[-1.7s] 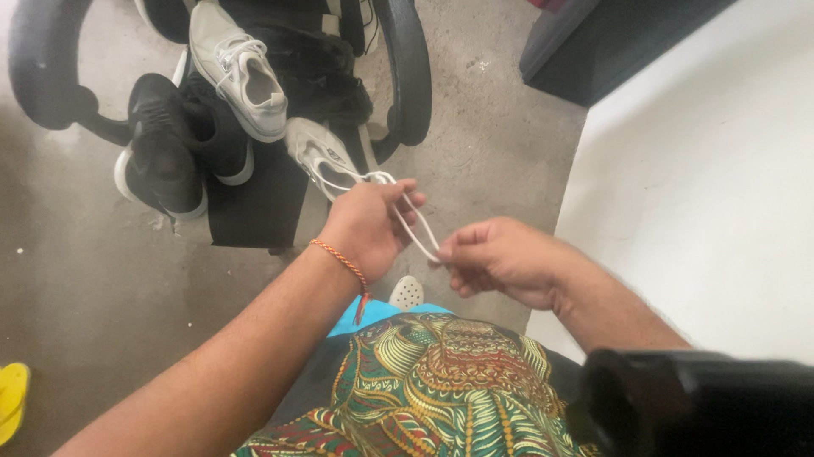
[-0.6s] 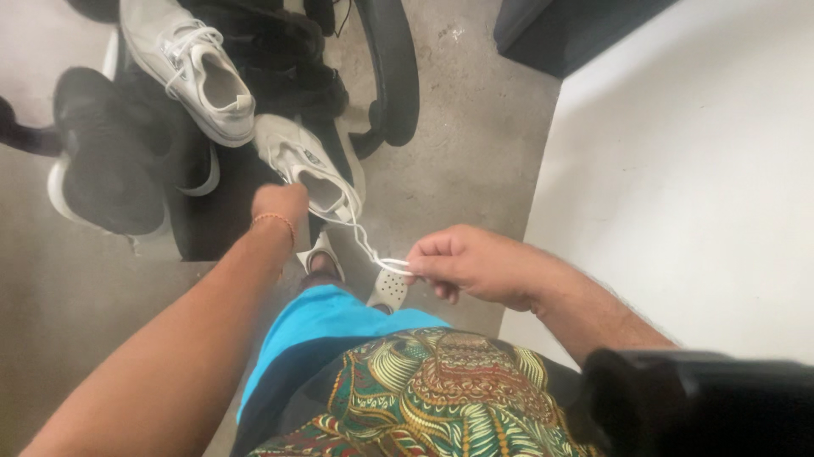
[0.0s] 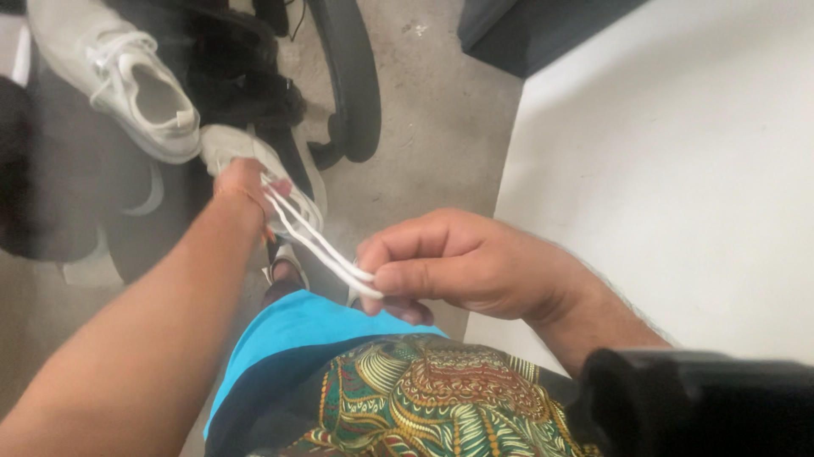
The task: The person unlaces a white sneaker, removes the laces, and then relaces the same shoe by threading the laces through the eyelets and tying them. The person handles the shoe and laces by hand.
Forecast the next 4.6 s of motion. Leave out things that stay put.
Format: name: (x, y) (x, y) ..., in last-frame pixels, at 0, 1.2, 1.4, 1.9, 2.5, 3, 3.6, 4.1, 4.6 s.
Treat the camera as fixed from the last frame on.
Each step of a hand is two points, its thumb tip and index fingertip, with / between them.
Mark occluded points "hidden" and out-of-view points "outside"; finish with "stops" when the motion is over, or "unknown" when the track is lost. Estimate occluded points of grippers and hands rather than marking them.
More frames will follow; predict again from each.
white shoelace: (312, 239) (297, 237) (293, 244) (286, 270) (298, 249) (245, 248) (289, 175) (260, 159) (263, 199)
left hand: (268, 170)/(257, 167) (249, 184)/(254, 177) (271, 188)/(278, 181) (306, 192)/(302, 194) (300, 231)/(308, 236) (248, 256)/(254, 257) (244, 204)/(241, 170) (281, 188)/(273, 153) (287, 213)/(293, 214)
right hand: (381, 280)/(367, 309) (359, 262)/(353, 292) (319, 261)/(313, 295) (281, 286)/(277, 314) (313, 288)/(311, 298) (311, 289)/(322, 301) (285, 170)/(294, 176) (260, 161)/(266, 178) (229, 171)/(247, 199)

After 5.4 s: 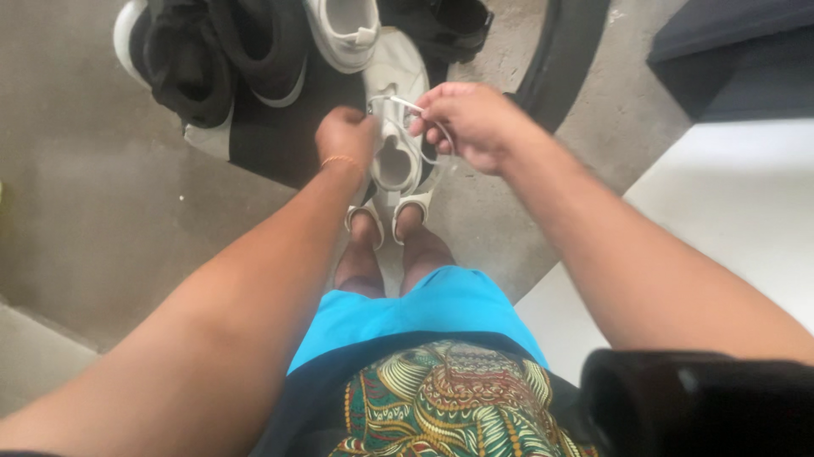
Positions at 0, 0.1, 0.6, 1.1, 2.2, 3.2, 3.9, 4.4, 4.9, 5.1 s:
white shoelace: (407, 107) (392, 99) (381, 95) (381, 98) (379, 96) (379, 96) (380, 92) (371, 105) (321, 160) (363, 120)
left hand: (375, 118)/(362, 116) (379, 117)/(362, 113) (368, 108)/(369, 103) (365, 111)/(368, 100) (366, 112)/(369, 101) (369, 110)/(374, 103) (370, 108)/(378, 102) (346, 105)/(344, 102) (208, 252)/(207, 264) (299, 161)/(301, 145)
right hand: (422, 110)/(416, 104) (404, 107)/(404, 104) (392, 106)/(392, 107) (399, 108)/(399, 105) (399, 104)/(398, 101) (385, 107)/(386, 107) (385, 100)/(391, 100) (383, 122)/(388, 96) (392, 129)/(420, 90) (385, 133)/(419, 93)

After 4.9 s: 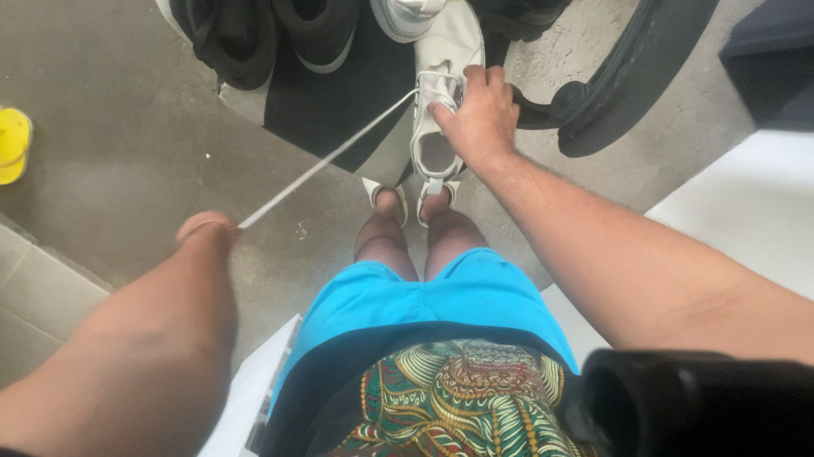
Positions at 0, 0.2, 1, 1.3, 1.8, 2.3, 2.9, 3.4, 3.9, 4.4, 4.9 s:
white shoelace: (356, 137) (405, 100) (426, 82) (396, 89) (430, 81) (431, 85) (434, 85) (453, 97) (425, 115) (411, 100) (435, 93)
left hand: (234, 218)/(232, 230) (333, 136)/(337, 120) (405, 78)/(398, 80) (338, 102)/(324, 93) (422, 93)/(409, 84) (416, 94)/(412, 84) (416, 93)/(413, 84) (404, 89)/(398, 74) (398, 92)/(405, 84) (345, 80)/(356, 55) (418, 103)/(438, 83)
right hand: (433, 112)/(468, 73) (427, 115)/(466, 77) (447, 146)/(471, 100) (457, 140)/(476, 114) (414, 125)/(418, 131) (422, 115)/(426, 116) (425, 102)/(419, 109) (483, 96)/(479, 108) (471, 124)/(470, 134) (478, 117)/(477, 128) (464, 109)/(463, 120)

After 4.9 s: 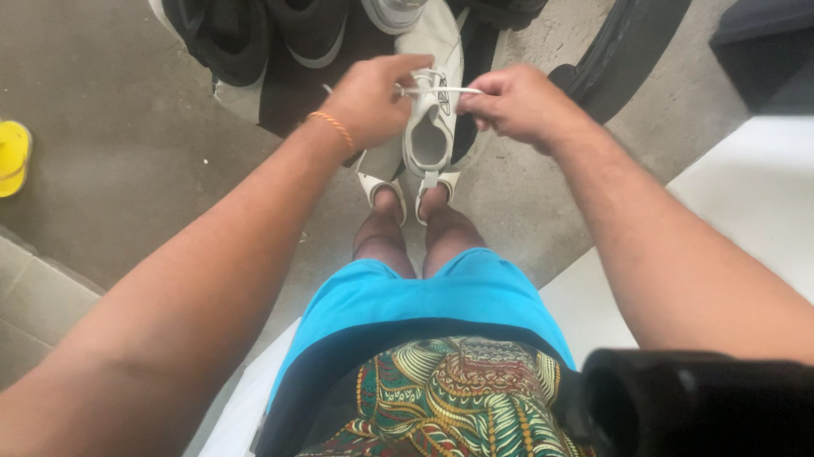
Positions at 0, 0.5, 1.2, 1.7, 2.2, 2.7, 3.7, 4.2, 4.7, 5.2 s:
white shoelace: (430, 89) (442, 66) (342, 88) (344, 83) (424, 70) (415, 88) (468, 84) (435, 79) (448, 105) (441, 74)
left hand: (413, 98)/(433, 78) (443, 65)/(439, 59) (439, 78)/(439, 80) (441, 80)/(440, 79) (388, 91)/(390, 76) (486, 100)/(501, 111) (434, 105)/(433, 83) (392, 104)/(391, 110) (446, 112)/(448, 97) (365, 62)/(371, 68)
right hand: (461, 104)/(460, 116) (458, 85)/(467, 83) (458, 84)/(457, 79) (460, 81)/(455, 83) (508, 43)/(504, 43) (493, 156)/(465, 158) (501, 80)/(511, 96) (493, 95)/(490, 97) (457, 113)/(456, 118) (530, 121)/(525, 128)

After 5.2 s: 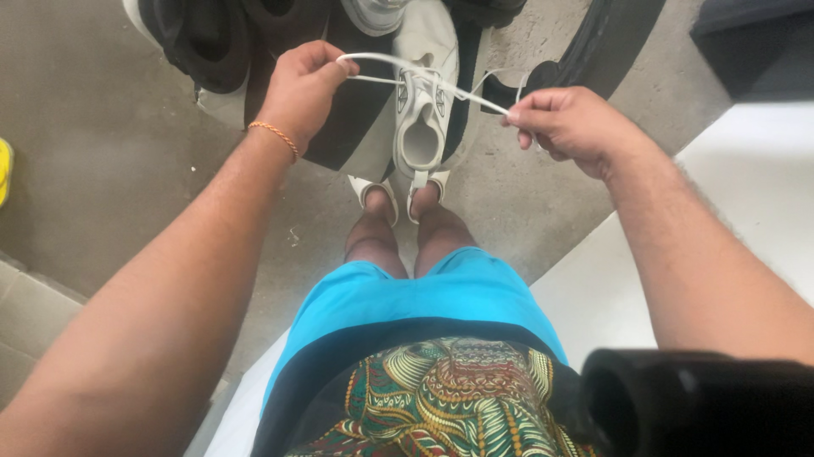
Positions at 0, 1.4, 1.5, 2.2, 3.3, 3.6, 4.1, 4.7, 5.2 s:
white shoelace: (422, 74) (407, 110) (412, 107) (421, 80) (399, 72) (402, 71) (407, 74) (435, 85) (475, 79)
left hand: (347, 64)/(353, 70) (329, 101)/(345, 107) (348, 106)/(361, 116) (375, 91)/(371, 87) (389, 87)/(399, 78) (393, 77)/(396, 79) (403, 141)/(409, 126) (418, 122)/(412, 108) (437, 69)/(440, 80)
right hand: (513, 118)/(508, 126) (482, 124)/(481, 127) (468, 125)/(466, 127) (498, 89)/(489, 63) (407, 84)/(411, 81) (406, 86)/(404, 77) (473, 114)/(466, 108) (448, 109)/(452, 128) (436, 100)/(436, 106)

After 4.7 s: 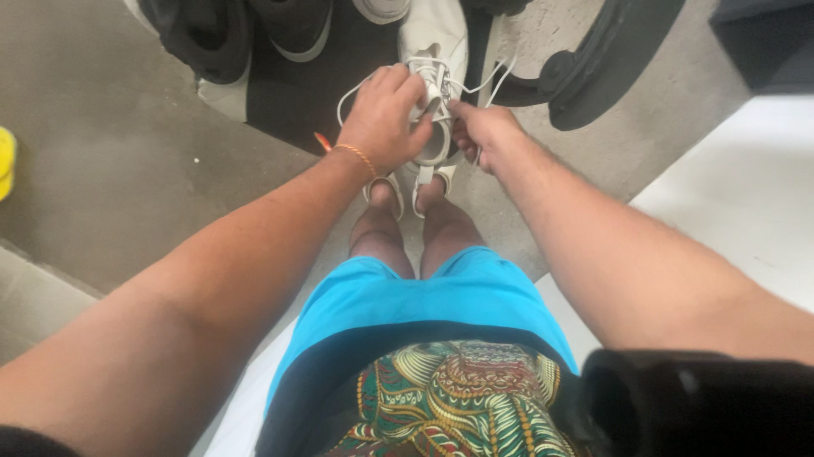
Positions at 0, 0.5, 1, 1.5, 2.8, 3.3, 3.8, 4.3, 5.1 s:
white shoelace: (441, 81) (483, 76) (453, 70) (454, 74) (462, 132) (429, 77) (415, 69) (406, 77) (334, 117)
left hand: (424, 119)/(419, 105) (444, 65)/(447, 76) (437, 66)/(446, 62) (441, 76)/(442, 72) (571, 296)/(587, 298) (409, 90)/(399, 72) (407, 86)/(405, 73) (398, 79)/(396, 76) (133, 200)/(150, 179)
right hand: (453, 106)/(456, 125) (443, 96)/(443, 103) (446, 85)/(457, 87) (461, 78)/(455, 76) (514, 68)/(503, 57) (440, 69)/(438, 59) (422, 83)/(419, 81) (414, 84)/(415, 66) (434, 112)/(476, 92)

